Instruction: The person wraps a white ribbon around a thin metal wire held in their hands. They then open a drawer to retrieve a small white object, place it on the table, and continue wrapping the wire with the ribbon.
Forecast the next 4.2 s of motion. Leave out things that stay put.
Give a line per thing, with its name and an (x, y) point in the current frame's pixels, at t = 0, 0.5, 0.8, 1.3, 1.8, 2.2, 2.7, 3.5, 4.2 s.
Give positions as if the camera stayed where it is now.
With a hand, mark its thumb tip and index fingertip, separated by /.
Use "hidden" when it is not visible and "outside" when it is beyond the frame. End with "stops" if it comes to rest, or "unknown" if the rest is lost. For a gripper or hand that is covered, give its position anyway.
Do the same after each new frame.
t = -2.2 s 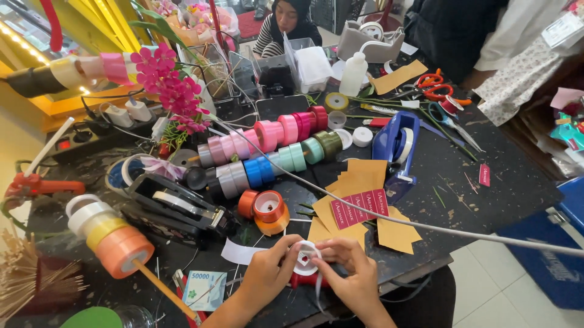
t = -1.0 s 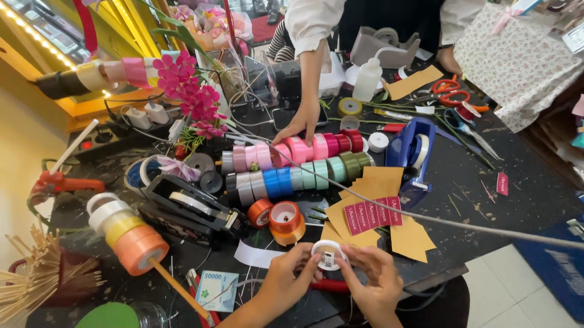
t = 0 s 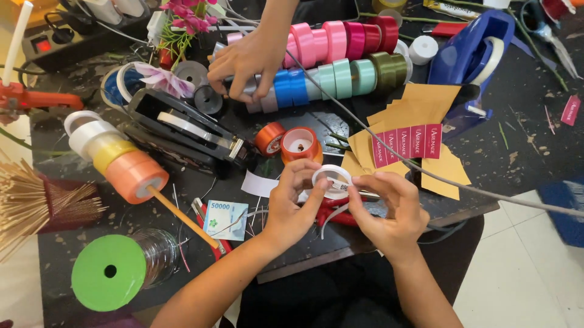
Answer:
small white ribbon spool: (332, 181) (340, 197) (340, 193) (337, 194) (352, 204) (348, 213) (343, 203) (338, 199) (336, 202)
left hand: (326, 183)/(319, 168) (332, 185)/(332, 175) (330, 183)/(334, 176) (334, 188)/(337, 175) (341, 202)/(340, 191) (345, 203)/(346, 195) (341, 201)/(341, 185) (333, 185)/(334, 177) (337, 190)/(338, 183)
right hand: (348, 187)/(378, 170) (344, 192)/(362, 172) (350, 195)/(374, 179) (348, 200)/(379, 182) (363, 196)/(386, 181) (355, 203)/(372, 186) (350, 203)/(376, 190) (351, 198)/(375, 184) (351, 199)/(369, 178)

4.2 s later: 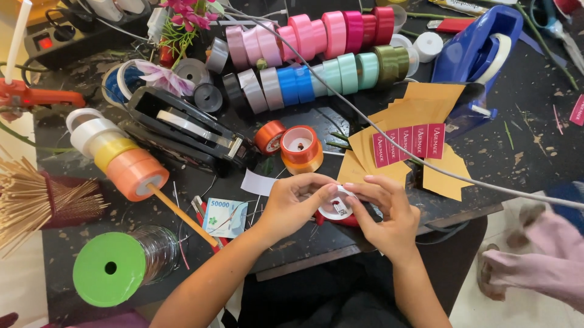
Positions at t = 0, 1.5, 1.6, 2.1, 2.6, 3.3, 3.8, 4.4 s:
small white ribbon spool: (336, 202) (321, 190) (320, 190) (321, 189) (320, 192) (328, 195) (331, 201) (327, 191)
left hand: (337, 190)/(338, 183) (325, 187)/(327, 189) (325, 185)/(327, 186) (326, 192)/(324, 185) (330, 193)/(335, 190) (337, 206)/(339, 193) (336, 207)/(341, 200) (333, 198)/(335, 190)
right hand: (351, 199)/(369, 178) (332, 197)/(347, 188) (329, 196)/(342, 187) (343, 197)/(345, 192) (334, 198)/(335, 198) (343, 194)/(345, 199) (356, 202)/(348, 202) (344, 196)/(345, 202)

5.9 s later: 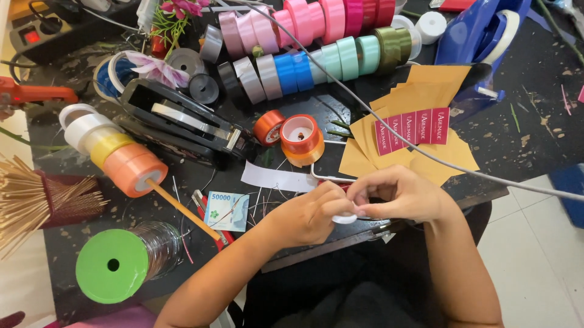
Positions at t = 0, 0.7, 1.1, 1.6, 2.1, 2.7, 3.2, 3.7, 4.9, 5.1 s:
small white ribbon spool: (344, 215) (338, 183) (347, 179) (349, 166) (343, 169) (197, 244) (210, 243) (182, 260) (186, 289) (233, 300)
stick of grey, blue and green ribbon rolls: (315, 67) (315, 67) (315, 67) (315, 67) (315, 67) (315, 67) (327, 65) (326, 12) hidden hidden
wooden desk drawer: (356, 238) (356, 238) (356, 238) (356, 238) (356, 238) (356, 238) (356, 238) (356, 238) (385, 228) (384, 225)
left hand: (340, 208)/(354, 209) (342, 194)/(336, 157) (336, 178)/(339, 157) (337, 179)/(333, 158) (329, 182)/(323, 171) (187, 259)/(169, 246) (204, 256)/(195, 238) (177, 275)/(160, 270) (189, 316)/(176, 290) (233, 324)/(223, 298)
right hand: (356, 212)/(350, 206) (351, 188)/(350, 189) (361, 180)/(361, 183) (358, 177)/(368, 158) (370, 189)/(370, 177) (327, 113)/(314, 90) (315, 81)/(296, 39) (316, 49)/(288, 4) (393, 233)/(395, 239) (397, 230)/(381, 235)

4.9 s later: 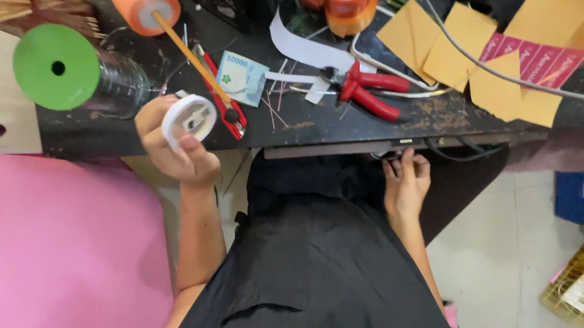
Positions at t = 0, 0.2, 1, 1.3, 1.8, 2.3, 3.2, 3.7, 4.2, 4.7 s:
small white ribbon spool: (189, 121) (239, 150) (306, 165) (378, 192) (362, 182) (354, 224) (407, 189) (370, 168) (378, 169) (387, 149)
wooden desk drawer: (401, 146) (401, 142) (402, 177) stops
black cable: (461, 150) (461, 150) (461, 150) (442, 212) (469, 216) (444, 171) (413, 160) (426, 162) (430, 161) (437, 152)
left hand: (190, 147)/(177, 123) (236, 170)/(228, 148) (304, 168)/(290, 173) (379, 200)/(378, 189) (359, 189)/(370, 169) (359, 229)/(365, 218) (405, 193)/(396, 182) (371, 172)/(361, 166) (384, 170)/(382, 160) (372, 178)/(367, 161)
right hand: (410, 152)/(408, 160) (416, 149)/(395, 153) (415, 241)/(409, 239) (428, 241)/(449, 233) (513, 224)/(504, 216) (473, 183)/(497, 145) (422, 170)/(406, 145) (458, 162)/(465, 141) (400, 180)/(390, 152) (403, 152)/(398, 135)

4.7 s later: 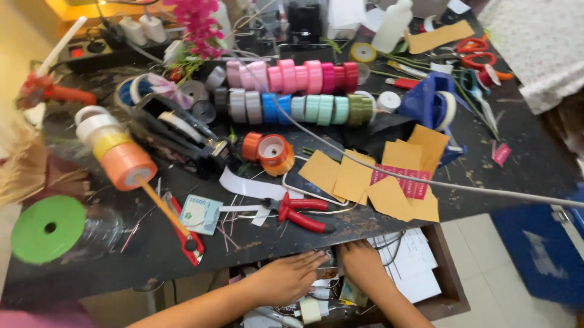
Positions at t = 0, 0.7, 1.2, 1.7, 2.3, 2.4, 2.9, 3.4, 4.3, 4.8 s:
small white ribbon spool: (323, 261) (294, 264) (248, 240) (237, 254) (266, 256) (282, 263) (310, 260) (321, 242) (322, 219) (317, 224)
wooden desk drawer: (351, 282) (361, 276) (346, 270) (347, 247) (339, 230) hidden hidden hidden hidden hidden
black cable: (381, 253) (339, 268) (339, 268) hidden hidden hidden hidden hidden hidden hidden
left hand: (314, 289)/(310, 273) (285, 286)/(292, 262) (240, 251)/(247, 238) (225, 261)/(229, 257) (268, 265)/(260, 243) (284, 272)/(278, 250) (319, 271)/(314, 259) (320, 253)/(326, 243) (321, 227)/(319, 216) (312, 228)/(313, 219)
right hand: (346, 259)/(338, 244) outside/(389, 309) (384, 309)/(387, 293) (359, 248)/(394, 239) (315, 260)/(314, 243) (298, 271)/(297, 253) (320, 262)/(329, 253) (339, 240)/(339, 232) (343, 223)/(345, 214) (335, 229)/(335, 224)

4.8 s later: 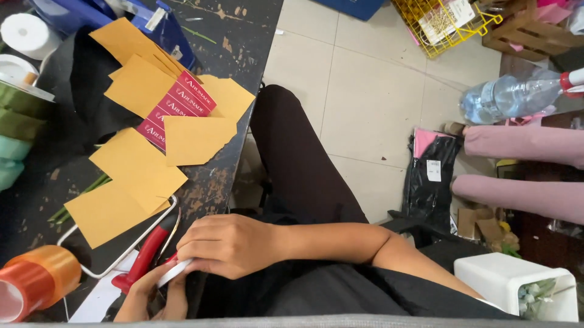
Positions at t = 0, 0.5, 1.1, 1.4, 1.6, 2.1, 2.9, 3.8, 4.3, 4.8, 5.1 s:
small white ribbon spool: (174, 272) (177, 273) outside outside outside outside outside outside outside outside outside
stick of grey, blue and green ribbon rolls: (7, 155) (7, 155) (7, 155) (7, 155) (7, 155) (7, 155) (7, 155) (7, 155) (7, 155) (12, 162) (23, 167)
left hand: (184, 265)/(172, 261) (189, 259)/(176, 262) outside outside outside outside outside outside outside outside outside
right hand: (187, 265)/(181, 259) (192, 251)/(180, 251) (175, 282)/(148, 274) (180, 266)/(140, 249) (185, 266)/(140, 245) outside/(114, 306) outside (109, 284)/(88, 279) (100, 107)/(72, 114) (50, 89)/(2, 78) (59, 98)/(40, 97)

